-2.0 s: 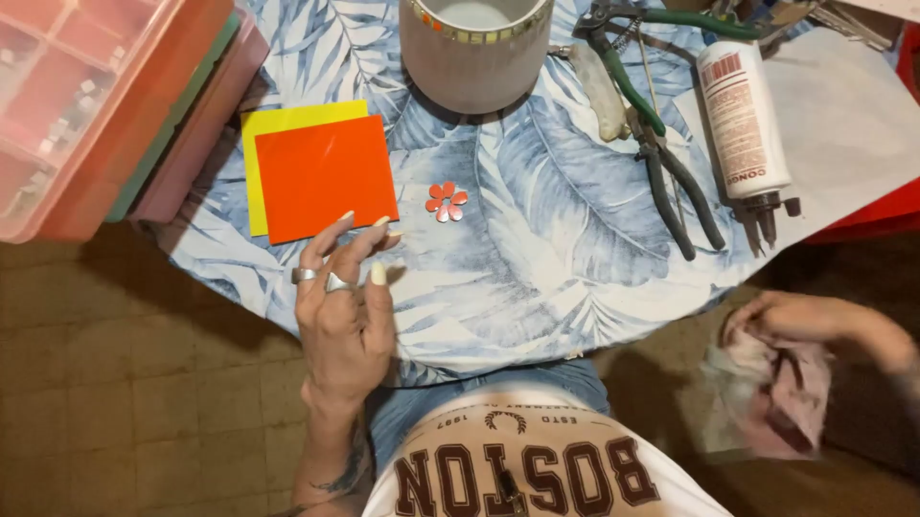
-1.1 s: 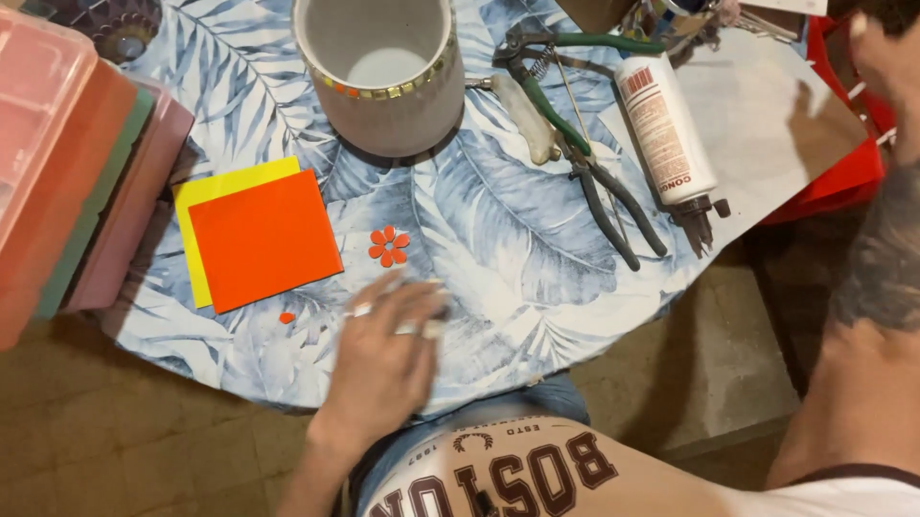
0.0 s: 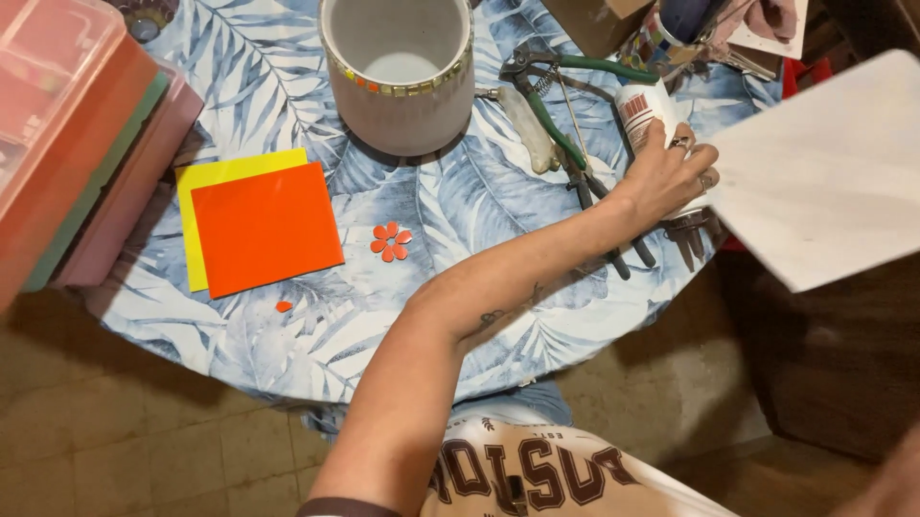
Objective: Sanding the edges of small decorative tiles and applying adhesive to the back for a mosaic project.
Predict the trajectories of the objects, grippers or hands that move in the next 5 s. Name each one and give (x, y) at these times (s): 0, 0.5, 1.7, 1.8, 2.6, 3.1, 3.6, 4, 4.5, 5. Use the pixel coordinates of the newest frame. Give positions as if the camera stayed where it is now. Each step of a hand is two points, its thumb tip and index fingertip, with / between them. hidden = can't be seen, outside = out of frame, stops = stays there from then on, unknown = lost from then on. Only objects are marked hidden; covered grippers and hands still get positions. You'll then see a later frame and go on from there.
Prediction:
orange square tile: (267, 230) (267, 230) (267, 230) (267, 230) (267, 230) (267, 230) (267, 230) (261, 214) (262, 182) (263, 135)
yellow square tile: (236, 168) (236, 168) (236, 168) (236, 168) (236, 168) (236, 168) (236, 168) (220, 167) (192, 168) (182, 143)
left hand: (687, 169)/(700, 169) (504, 180)/(528, 148) (257, 332)/(224, 302) (247, 335)/(211, 305) (202, 353)/(162, 331) (190, 352)/(151, 332) (212, 330)/(159, 304) (215, 314)/(165, 289) (247, 303)/(204, 268) (288, 244)/(243, 207)

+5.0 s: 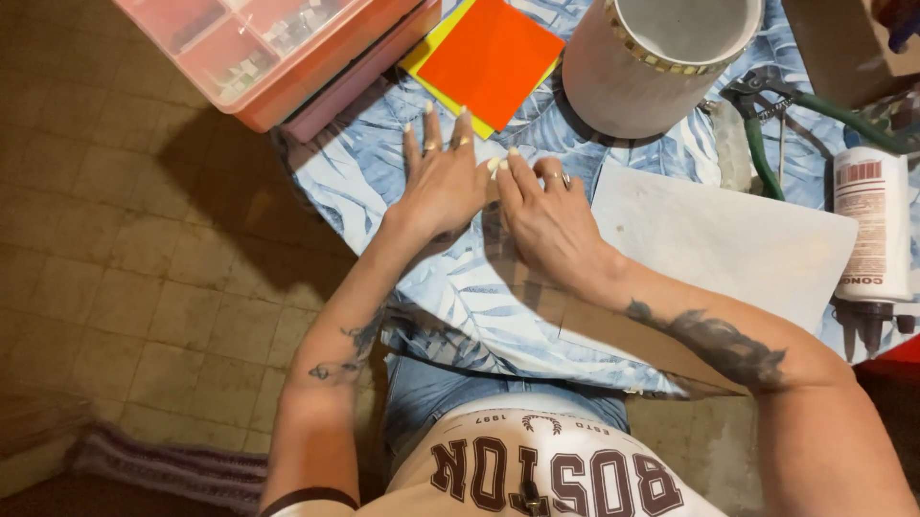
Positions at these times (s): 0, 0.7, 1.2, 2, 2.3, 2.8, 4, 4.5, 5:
white sandpaper sheet: (714, 264) (714, 264) (714, 264) (714, 264) (714, 264) (714, 264) (651, 261) (611, 253) (611, 253)
orange square tile: (490, 60) (508, 27) stops
yellow square tile: (433, 40) (490, 68) stops
left hand: (491, 164)/(462, 117) (448, 120)/(445, 55) (446, 171)/(444, 124) (566, 220)/(574, 168) (540, 225)/(538, 178) (585, 278)/(595, 233) (527, 236)/(521, 170) (526, 237)/(522, 152) (521, 239)/(518, 152)
right hand: (514, 215)/(508, 177) (510, 279)/(497, 250) (463, 176)/(467, 167) (760, 112)/(778, 87) (581, 231)/(570, 185) (690, 222)/(697, 178) (765, 320)/(778, 299) (758, 209)/(752, 192) (766, 191)/(757, 175)

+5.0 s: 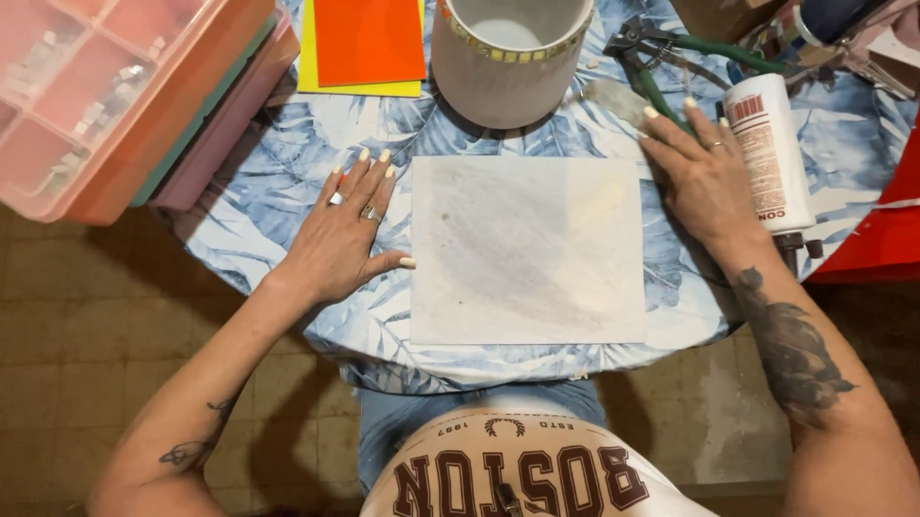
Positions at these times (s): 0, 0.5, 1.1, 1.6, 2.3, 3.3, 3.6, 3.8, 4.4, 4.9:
orange petal tile: hidden (351, 205) (328, 205) (336, 221) (466, 239) hidden hidden hidden hidden hidden
left hand: (416, 264)/(392, 175) (374, 238)/(322, 165) (338, 269)/(299, 222) (368, 257)/(325, 212) (470, 249)/(462, 225) (521, 366)/(515, 300) (520, 378)/(514, 300) (522, 381)/(512, 301) (519, 392)/(510, 304) (520, 397)/(512, 306)
right hand: (650, 155)/(638, 141) (548, 208)/(529, 177) (345, 209)/(354, 195) (365, 222)/(360, 198) (474, 240)/(479, 223) (455, 209)/(467, 206) (554, 288)/(564, 289) (505, 250)/(515, 249) (511, 251)/(519, 250) (562, 288)/(569, 290)

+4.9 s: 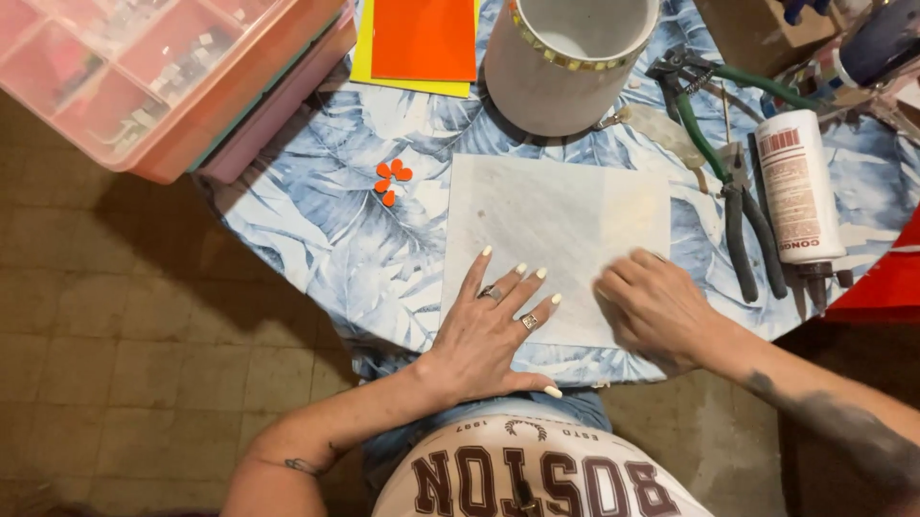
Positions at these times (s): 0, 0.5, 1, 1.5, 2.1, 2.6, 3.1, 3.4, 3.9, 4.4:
left hand: (558, 394)/(555, 304) (561, 395)/(556, 305) (569, 294)/(578, 258) (571, 289)/(555, 292) (573, 373)/(558, 300) (565, 384)/(554, 300) (566, 388)/(556, 300) stops
right hand: (602, 292)/(607, 295) (618, 294)/(624, 292) (598, 273)/(604, 295) (582, 276)/(574, 286) (575, 286)/(585, 283) (604, 308)/(617, 305) (552, 261)/(564, 260) (552, 265)/(565, 267) (655, 301)/(666, 297) (604, 277)/(612, 294)

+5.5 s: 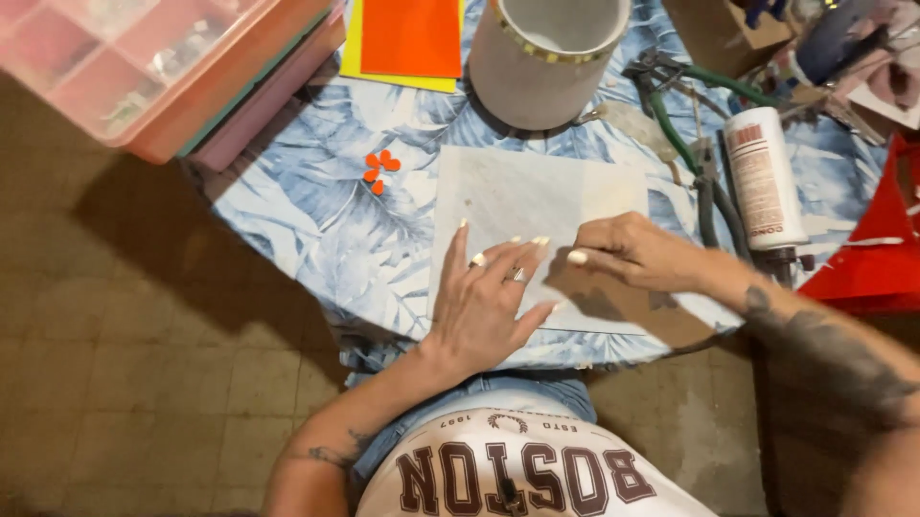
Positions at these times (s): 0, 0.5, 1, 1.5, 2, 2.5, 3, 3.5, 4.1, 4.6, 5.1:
left hand: (551, 308)/(541, 254) (557, 279)/(548, 257) (551, 316)/(541, 272) (535, 356)/(530, 283) (539, 362)/(533, 281) (536, 365)/(532, 284) (541, 286)/(540, 248) (547, 286)/(540, 266) (525, 362)/(521, 295) (529, 375)/(524, 294) (530, 371)/(522, 293)
right hand: (579, 261)/(595, 271) (559, 261)/(563, 282) (582, 279)/(582, 281) (483, 192)/(494, 200) (566, 274)/(574, 274) (596, 276)/(601, 272) (560, 260)/(559, 282) (554, 266)/(563, 290) (485, 184)/(498, 192) (545, 269)/(556, 264) (617, 293)/(624, 285)

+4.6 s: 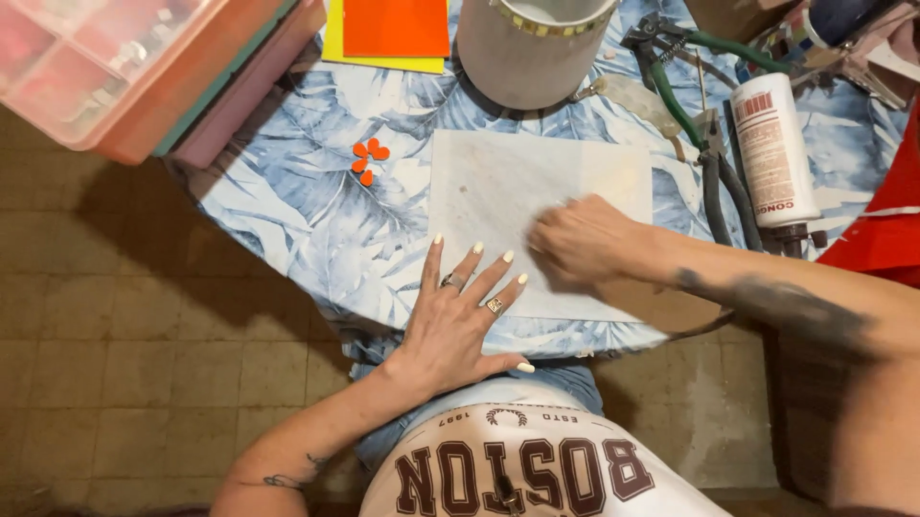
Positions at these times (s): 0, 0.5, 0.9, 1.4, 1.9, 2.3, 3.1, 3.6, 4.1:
left hand: (528, 364)/(521, 280) (529, 360)/(520, 279) (541, 278)/(535, 232) (541, 263)/(533, 244) (533, 332)/(525, 278) (531, 344)/(523, 279) (538, 355)/(522, 278) (539, 274)/(547, 238) (538, 269)/(550, 233)
right hand: (544, 253)/(555, 247) (620, 276)/(627, 267) (563, 232)/(577, 261) (551, 235)/(563, 268) (576, 263)/(584, 262) (504, 197)/(517, 197) (585, 252)/(589, 250) (560, 240)/(560, 266) (550, 248)/(559, 274)

